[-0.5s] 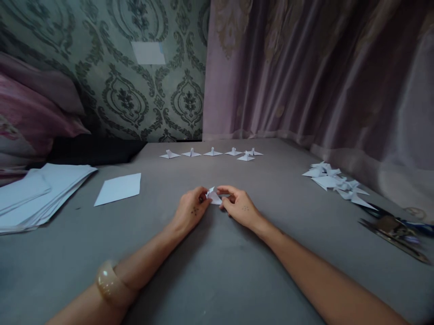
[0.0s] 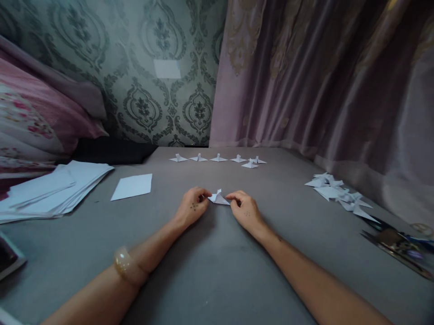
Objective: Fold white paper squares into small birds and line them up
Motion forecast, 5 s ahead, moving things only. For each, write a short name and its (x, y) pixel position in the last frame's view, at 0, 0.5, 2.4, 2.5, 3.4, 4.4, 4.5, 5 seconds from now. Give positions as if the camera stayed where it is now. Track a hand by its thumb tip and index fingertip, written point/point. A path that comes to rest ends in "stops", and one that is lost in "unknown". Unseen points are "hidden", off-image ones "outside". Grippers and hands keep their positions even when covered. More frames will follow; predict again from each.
white folded paper bird: (218, 199) (219, 198) (230, 163) stops
white paper square: (132, 186) (132, 186) (132, 186) (132, 186) (132, 186) (134, 183) (134, 183) (167, 168)
left hand: (204, 200)/(211, 197) (218, 199)/(214, 202) unknown
right hand: (234, 201)/(225, 200) (242, 195)/(234, 190) (255, 190)/(249, 187) (256, 190)/(249, 187) (252, 189)/(249, 188) (252, 189)/(248, 188) (252, 189)/(248, 188) (249, 187)/(246, 185)

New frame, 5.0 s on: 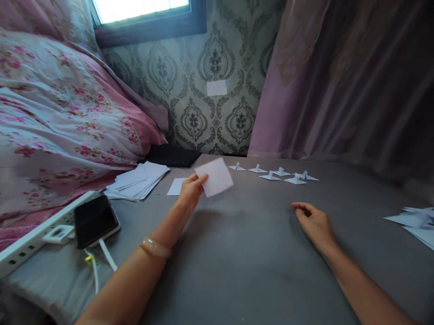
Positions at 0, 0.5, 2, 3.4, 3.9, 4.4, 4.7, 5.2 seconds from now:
white paper square: (214, 177) (266, 217) (262, 218) (258, 210) stops
left hand: (207, 175)/(207, 175) (251, 208)/(255, 205) (243, 228)/(244, 233) (244, 215)/(238, 223) stops
right hand: (294, 208)/(289, 205) (276, 203)/(265, 215) (276, 236)/(276, 247) (274, 225)/(277, 236) (274, 225)/(277, 236) (274, 224)/(277, 236) (274, 224)/(277, 235) (274, 224)/(277, 232)

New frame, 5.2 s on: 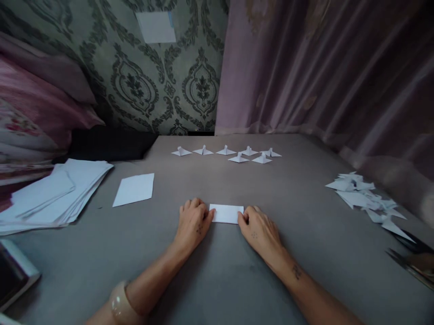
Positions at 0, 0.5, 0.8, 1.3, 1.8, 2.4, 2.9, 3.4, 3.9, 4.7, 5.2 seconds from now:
white paper square: (227, 214) (224, 215) (226, 215) (222, 214) (218, 214) (225, 215) (236, 218) (239, 215) (227, 216) (229, 218) (229, 215)
left hand: (213, 210)/(207, 218) (215, 214)/(219, 213) (218, 217)/(221, 217) (211, 219)/(218, 213) (203, 221)/(217, 214) (205, 221)/(219, 218) (235, 226)/(233, 224) (234, 220)/(234, 222) (228, 208)/(224, 208) (224, 227)/(224, 232) (223, 213)/(221, 221)
right hand: (242, 214)/(245, 220) (234, 220)/(228, 224) (233, 219)/(229, 219) (218, 218)/(231, 212) (218, 218)/(229, 211) (243, 225)/(237, 217) (257, 224)/(250, 220) (245, 219)/(238, 218) (254, 219)/(242, 205) (236, 226)/(235, 232) (238, 215)/(237, 223)

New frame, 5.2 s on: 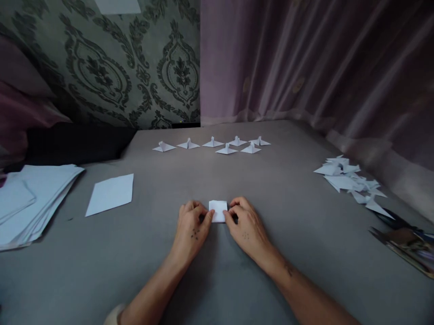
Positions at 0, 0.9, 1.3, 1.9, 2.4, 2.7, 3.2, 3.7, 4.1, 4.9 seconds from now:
white paper square: (218, 211) (218, 211) (218, 211) (217, 212) (217, 211) (217, 212) (216, 212) (217, 213) (216, 225) (217, 222)
left hand: (212, 211)/(210, 219) (212, 210)/(209, 220) (211, 210)/(208, 219) (215, 216)/(218, 210) (207, 219)/(216, 208) (207, 220)/(216, 208) (206, 220)/(216, 208) (212, 215)/(212, 208) (212, 214)/(211, 210) (213, 212)/(210, 213)
right hand: (227, 211)/(227, 219) (226, 210)/(228, 220) (226, 210)/(229, 218) (225, 215)/(215, 212) (216, 219)/(218, 211) (213, 219)/(219, 207) (228, 221)/(220, 211) (222, 209)/(221, 203) (223, 213)/(223, 213) (227, 205)/(222, 206)

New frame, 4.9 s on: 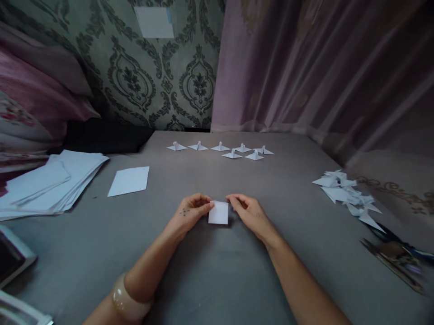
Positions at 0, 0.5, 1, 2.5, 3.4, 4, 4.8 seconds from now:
white paper square: (218, 213) (221, 212) (221, 212) (217, 212) (218, 213) (218, 213) (204, 216)
left hand: (216, 204)/(213, 205) (213, 203)/(215, 206) (214, 202)/(216, 206) (207, 215)/(211, 217) (215, 202)/(213, 202) (214, 214)/(211, 201) (213, 206)/(210, 208)
right hand: (229, 200)/(224, 201) (224, 205)/(222, 206) (226, 203)/(222, 205) (225, 216)/(220, 209) (233, 219)/(226, 215) (223, 207)/(224, 207) (212, 213)/(213, 213)

